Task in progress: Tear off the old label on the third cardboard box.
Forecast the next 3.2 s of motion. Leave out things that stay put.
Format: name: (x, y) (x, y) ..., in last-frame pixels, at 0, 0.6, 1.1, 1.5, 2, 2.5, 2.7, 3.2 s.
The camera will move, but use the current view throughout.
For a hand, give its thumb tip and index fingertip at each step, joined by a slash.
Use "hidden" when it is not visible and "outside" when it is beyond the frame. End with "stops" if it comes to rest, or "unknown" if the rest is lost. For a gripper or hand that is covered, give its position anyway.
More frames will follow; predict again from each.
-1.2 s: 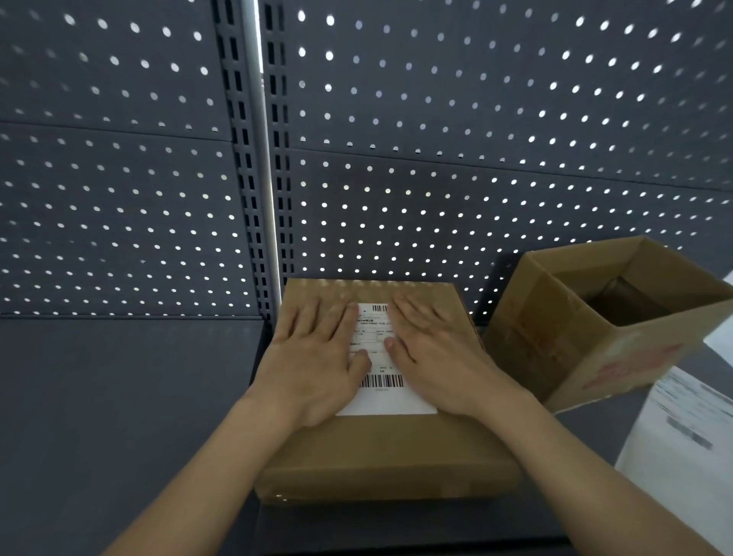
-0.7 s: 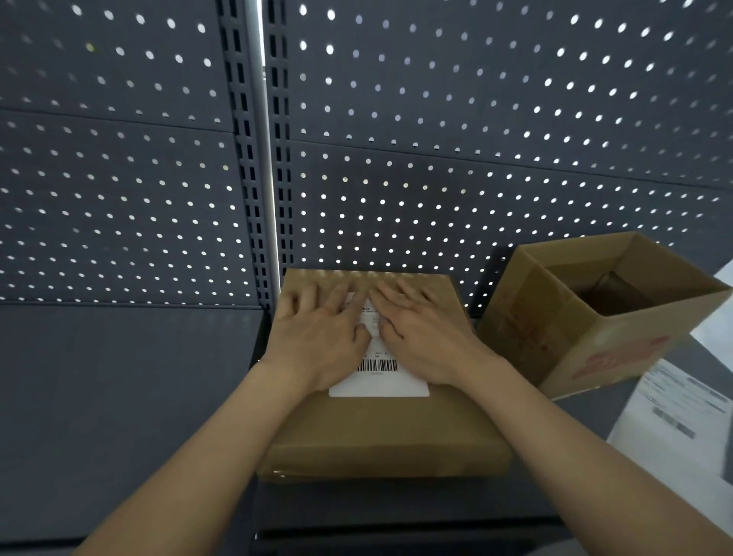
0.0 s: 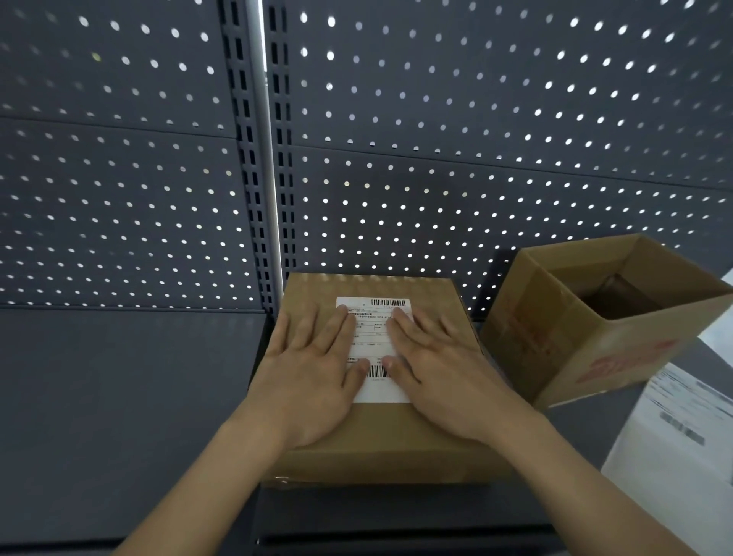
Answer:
closed cardboard box with white shipping label: (384, 369) (382, 373) (397, 435) outside outside outside outside outside
left hand: (364, 359)/(352, 303) (308, 353)/(312, 352) (292, 401)/(308, 390) outside/(410, 551) outside outside outside outside
right hand: (385, 354)/(388, 310) (442, 351)/(459, 344) (488, 433)/(488, 418) outside outside outside outside outside

